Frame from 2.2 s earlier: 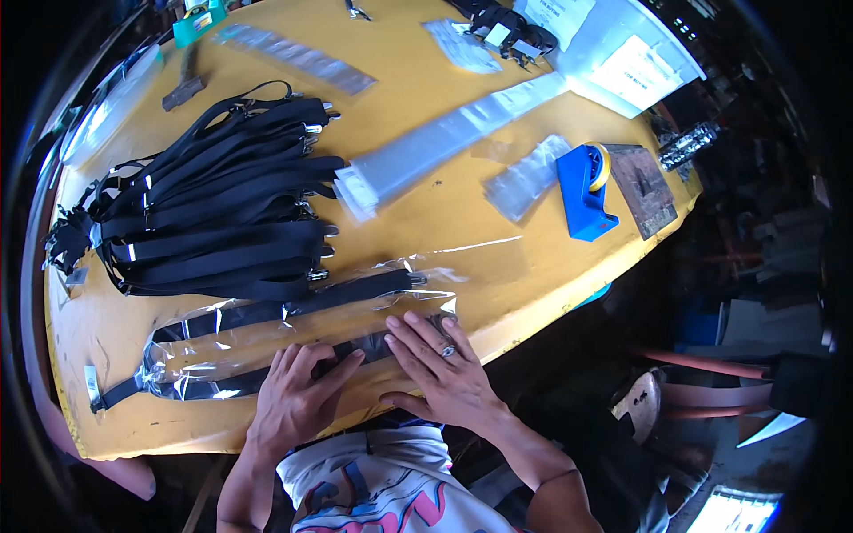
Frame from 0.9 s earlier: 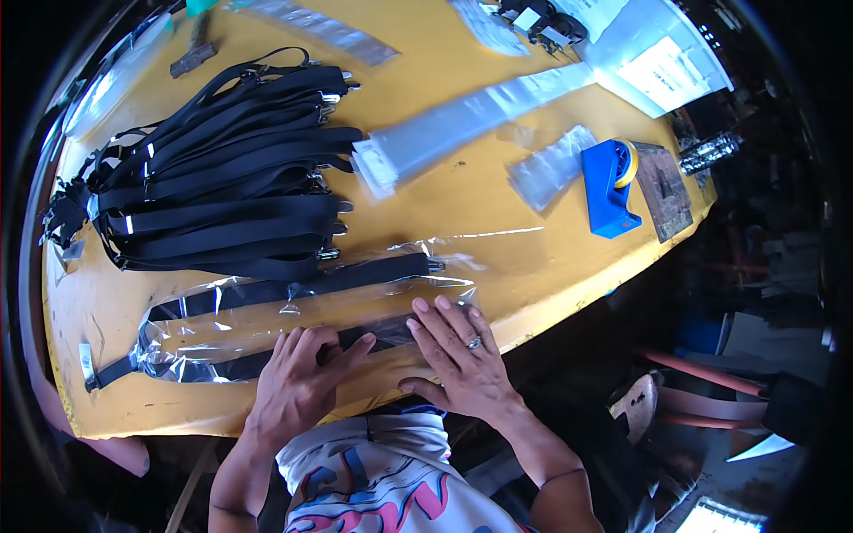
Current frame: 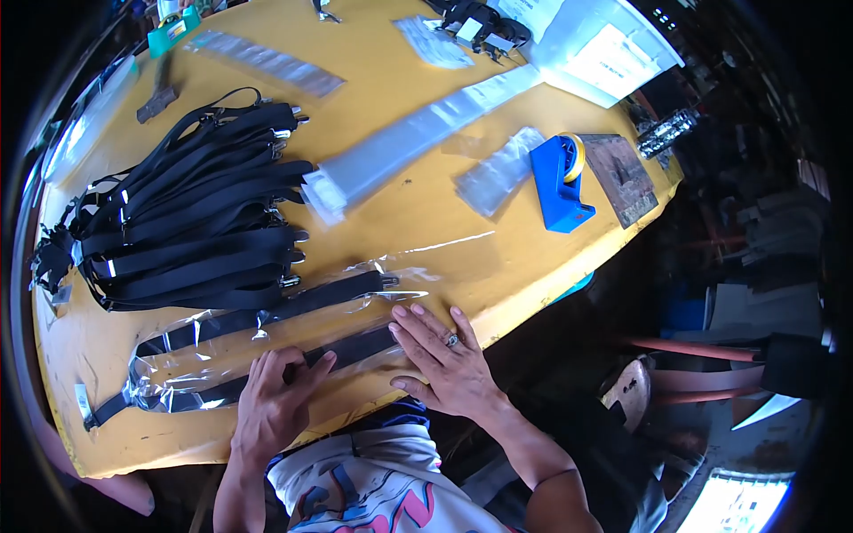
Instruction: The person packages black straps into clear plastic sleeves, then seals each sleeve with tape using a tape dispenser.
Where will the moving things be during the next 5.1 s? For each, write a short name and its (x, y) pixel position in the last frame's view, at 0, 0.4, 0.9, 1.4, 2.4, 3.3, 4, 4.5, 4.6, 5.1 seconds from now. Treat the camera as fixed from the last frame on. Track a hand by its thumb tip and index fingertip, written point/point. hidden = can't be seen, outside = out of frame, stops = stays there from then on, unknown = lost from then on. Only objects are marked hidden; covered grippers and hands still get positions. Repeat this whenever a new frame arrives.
clear plastic sleeve with black suspenders: (273, 341) (250, 350) stops
piece of clear tape: hidden hidden hidden (583, 196) (566, 232) (330, 284) (311, 290) (300, 354) (310, 357) (308, 355)
left hand: (297, 399)/(330, 361) (296, 398)/(330, 360) (299, 389)/(330, 364) (302, 387)/(328, 367) (299, 388)/(329, 365) (298, 393)/(332, 359) (305, 310)/(285, 271) (315, 374)/(258, 339) (322, 375)/(279, 341) (314, 375)/(276, 337)
right hand: (391, 385)/(396, 324) (474, 331)/(485, 288) (603, 193)/(603, 188) (587, 192)/(591, 186) (562, 235)/(577, 227) (393, 279)/(348, 262) (371, 284)/(333, 265) (381, 267)/(330, 264) (390, 265)/(333, 263) (358, 372)/(363, 324)

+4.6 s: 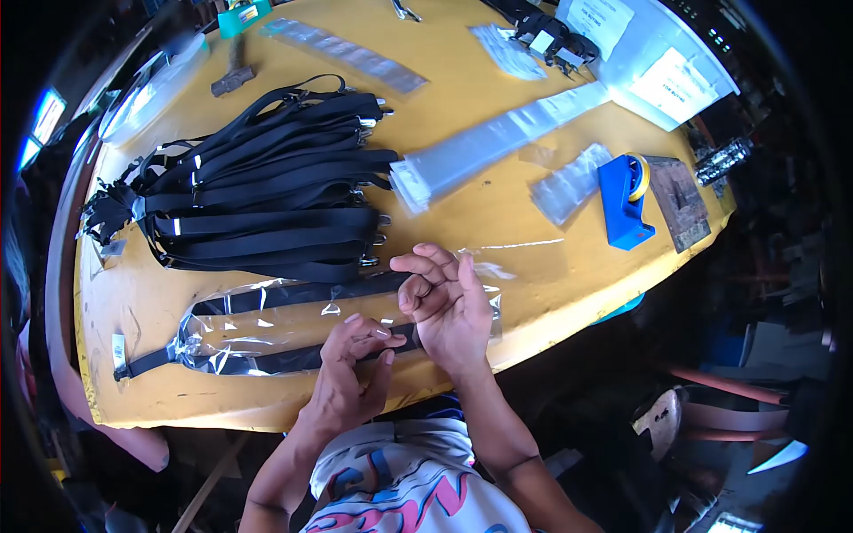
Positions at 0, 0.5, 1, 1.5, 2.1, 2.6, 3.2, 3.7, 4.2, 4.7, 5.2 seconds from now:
clear plastic sleeve with black suspenders: (315, 324) (315, 324) (315, 324) (323, 316) (328, 317) (329, 315) (326, 318) (324, 320) (331, 321) (330, 318) (318, 323)
piece of clear tape: (382, 334) (380, 332) (385, 331) (337, 296) (361, 294) (368, 293) (385, 287) hidden hidden hidden hidden
left hand: (388, 354)/(359, 313) (380, 354)/(356, 309) (377, 354)/(358, 309) (350, 345)/(322, 288) (374, 342)/(357, 290) (378, 344)/(361, 287) (392, 341)/(379, 281) (386, 342)/(360, 276) (433, 397)/(407, 332) (427, 393)/(408, 330) (335, 360)/(327, 323)
right hand: (472, 256)/(418, 247) (425, 355)/(437, 309) (426, 375)/(430, 318) stops

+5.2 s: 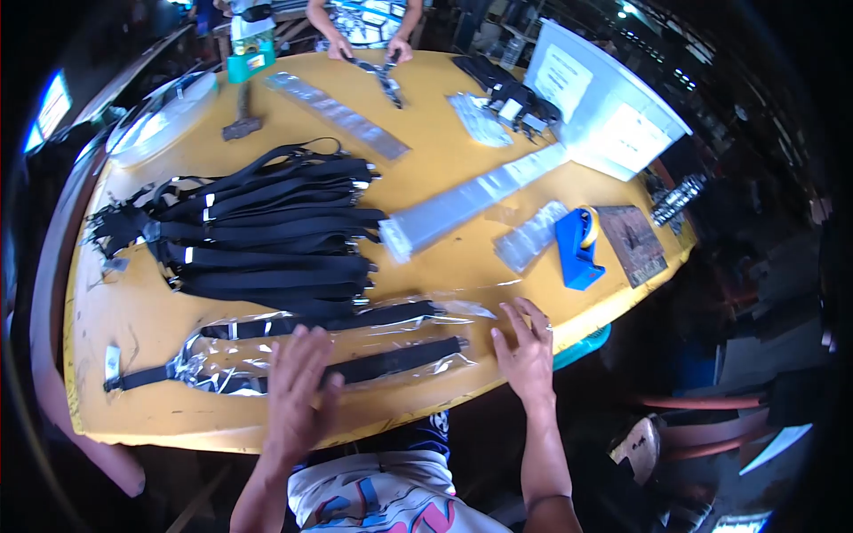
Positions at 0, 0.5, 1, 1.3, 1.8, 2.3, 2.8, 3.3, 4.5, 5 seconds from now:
clear plastic sleeve with black suspenders: (320, 346) (299, 349) (305, 365) (315, 367) (316, 364) (302, 363) (312, 364) (317, 364) (314, 370) (314, 373)
left hand: (332, 379)/(328, 346) (181, 378)/(173, 349) (170, 395)/(169, 373) (195, 377)/(179, 348) (434, 373)/(425, 312) (420, 370)/(411, 313) (370, 370)/(381, 328) (375, 374)/(379, 333) (325, 373)/(362, 337) (325, 375)/(363, 341)
right hand: (498, 332)/(505, 308) (500, 317)/(495, 303) (511, 314)/(507, 299) (503, 311)/(505, 298) (493, 306)/(505, 286) (408, 343)/(423, 310) (391, 385)/(394, 339) (403, 373)/(419, 319) (393, 378)/(405, 330) (394, 380)/(392, 338)

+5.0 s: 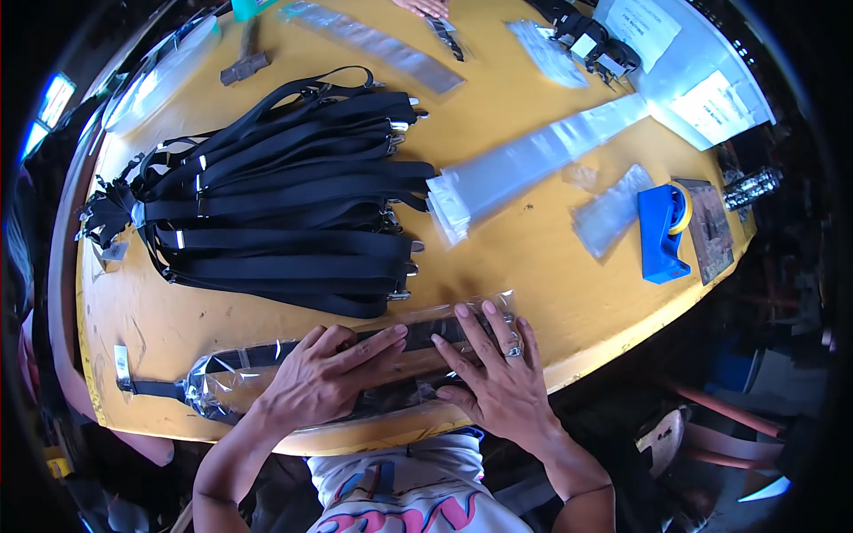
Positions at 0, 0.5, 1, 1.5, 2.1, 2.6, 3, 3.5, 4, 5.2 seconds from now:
clear plastic sleeve with black suspenders: (340, 370) (343, 370) (345, 370) (349, 363) (366, 368) (370, 365) (353, 372) (341, 373) (343, 374) (348, 380)
left hand: (352, 383)/(401, 347) (358, 383)/(398, 344) (363, 391)/(403, 360) (366, 393)/(403, 360) (358, 387)/(398, 366) (355, 380)/(398, 352) (358, 385)/(403, 352) (367, 383)/(403, 352) (362, 382)/(402, 352) (670, 243)/(656, 210)
right hand: (437, 393)/(437, 340) (440, 396)/(441, 347) (443, 401)/(440, 355) (406, 400)/(422, 329) (405, 398)/(424, 326) (459, 373)/(491, 297) (442, 411)/(465, 326) (422, 402)/(438, 329) (422, 399)/(438, 329) (421, 372)/(432, 323)

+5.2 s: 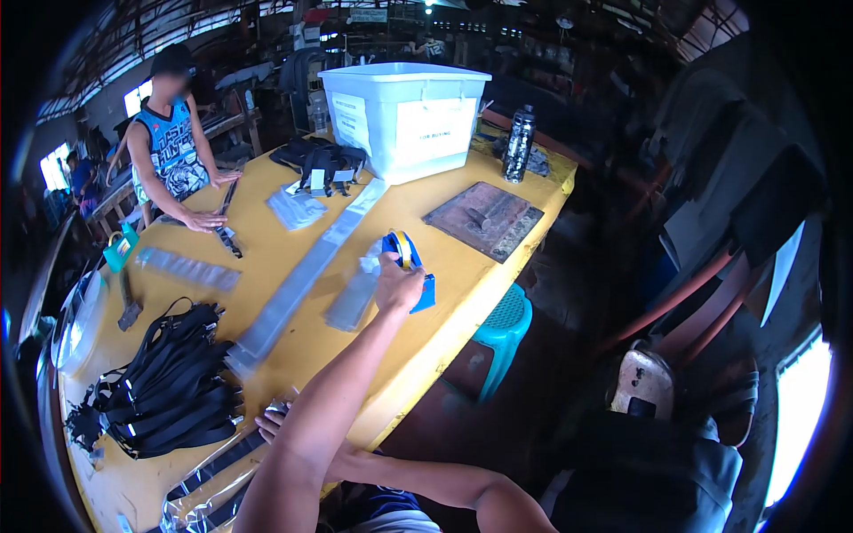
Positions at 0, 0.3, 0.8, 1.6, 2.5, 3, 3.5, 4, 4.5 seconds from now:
piece of clear tape: hidden hidden (416, 279) (417, 285) (373, 324) (223, 419) (220, 435) stops
left hand: (421, 270)/(397, 258) (419, 270)/(393, 259) (430, 280)/(399, 269) (425, 284)/(394, 280) (382, 342)/(367, 316) (218, 427)/(221, 414) (217, 438)/(220, 434) (228, 439)/(227, 431) (226, 444)/(220, 435)
right hand: (282, 463)/(264, 428) (282, 459)/(263, 437) (292, 468)/(276, 451) (294, 481)/(274, 445) (281, 475)/(267, 429) stops

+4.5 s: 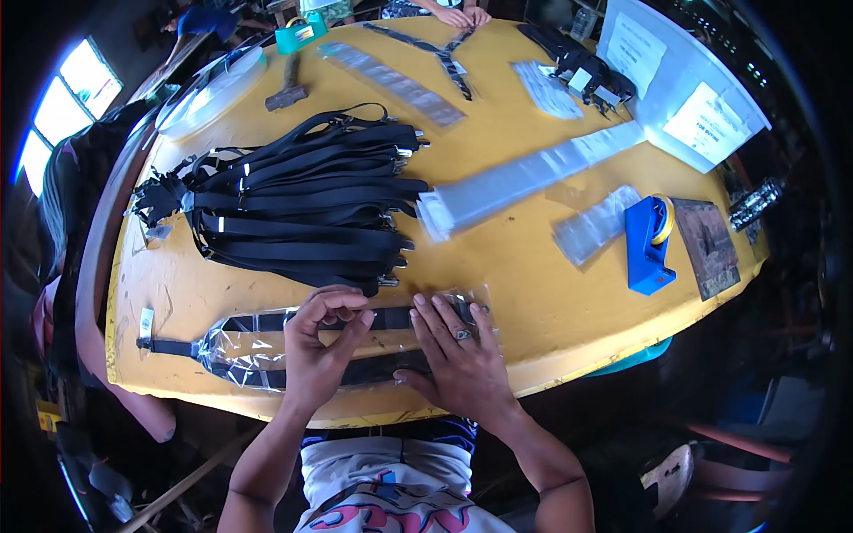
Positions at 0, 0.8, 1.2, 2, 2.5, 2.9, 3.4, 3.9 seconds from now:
piece of clear tape: (365, 309) (349, 308) (360, 309) (374, 320) (372, 321) (373, 330) (368, 336) hidden
left hand: (365, 316)/(364, 302) (347, 318)/(345, 306) (357, 318)/(362, 304) (370, 328)/(375, 307) (367, 332)/(372, 309) (383, 345)/(367, 314) (379, 357)/(348, 312) (404, 363)/(380, 311)

